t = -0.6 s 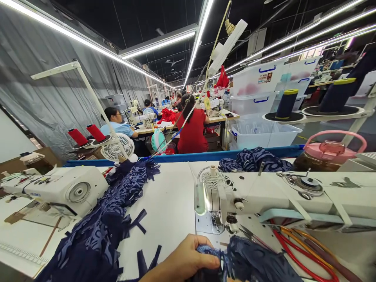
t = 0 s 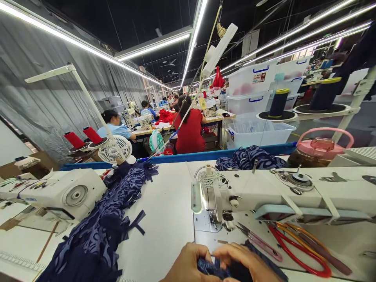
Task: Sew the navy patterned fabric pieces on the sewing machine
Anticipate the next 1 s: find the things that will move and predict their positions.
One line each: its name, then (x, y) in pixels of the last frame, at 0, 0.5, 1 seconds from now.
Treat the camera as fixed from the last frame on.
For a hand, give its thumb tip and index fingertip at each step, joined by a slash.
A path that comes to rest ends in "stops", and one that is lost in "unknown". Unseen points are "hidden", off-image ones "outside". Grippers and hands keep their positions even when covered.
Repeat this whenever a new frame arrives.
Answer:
navy patterned fabric piece: (226, 268) (223, 273) (219, 277)
left hand: outside/(206, 265) outside/(212, 270) outside/(216, 274)

